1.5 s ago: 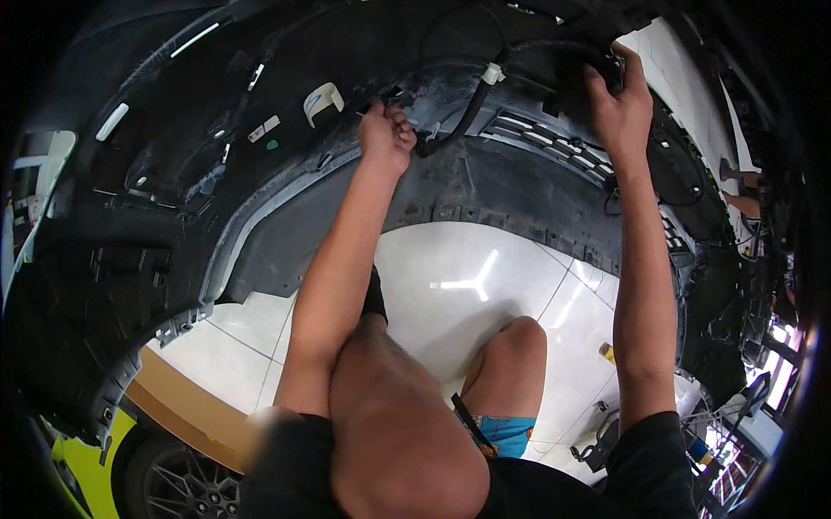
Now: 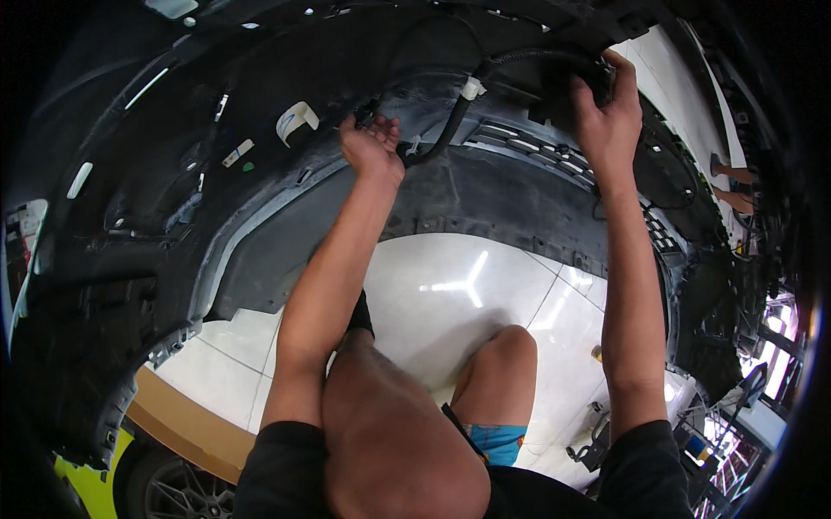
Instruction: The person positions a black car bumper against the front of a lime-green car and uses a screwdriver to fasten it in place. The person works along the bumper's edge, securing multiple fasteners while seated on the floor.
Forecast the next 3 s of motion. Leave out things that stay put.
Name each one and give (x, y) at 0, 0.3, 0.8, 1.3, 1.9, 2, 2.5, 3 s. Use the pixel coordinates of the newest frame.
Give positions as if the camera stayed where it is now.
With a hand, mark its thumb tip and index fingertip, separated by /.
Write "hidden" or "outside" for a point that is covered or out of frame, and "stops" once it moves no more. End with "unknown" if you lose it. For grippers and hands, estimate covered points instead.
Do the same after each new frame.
black car bumper: (422, 149) (417, 142) (411, 131) (411, 131) (411, 131) (411, 131) (411, 131) (415, 118)
small screwdriver: hidden hidden (367, 139) (375, 118) (362, 154) (368, 202) (477, 194) (469, 215)
left hand: (347, 116)/(370, 113) (362, 120)/(381, 132) (294, 193)/(303, 221) (287, 214)/(292, 231) (307, 195)/(315, 206) (329, 180)/(337, 186) (487, 192)/(468, 178) (427, 175)/(450, 156)
right hand: (579, 75)/(604, 53) (594, 76)/(608, 52) (350, 129)/(346, 143) (361, 105)/(354, 122) (351, 153)/(355, 157) (358, 204)/(363, 200) (479, 205)/(476, 186) (467, 226)/(471, 210)

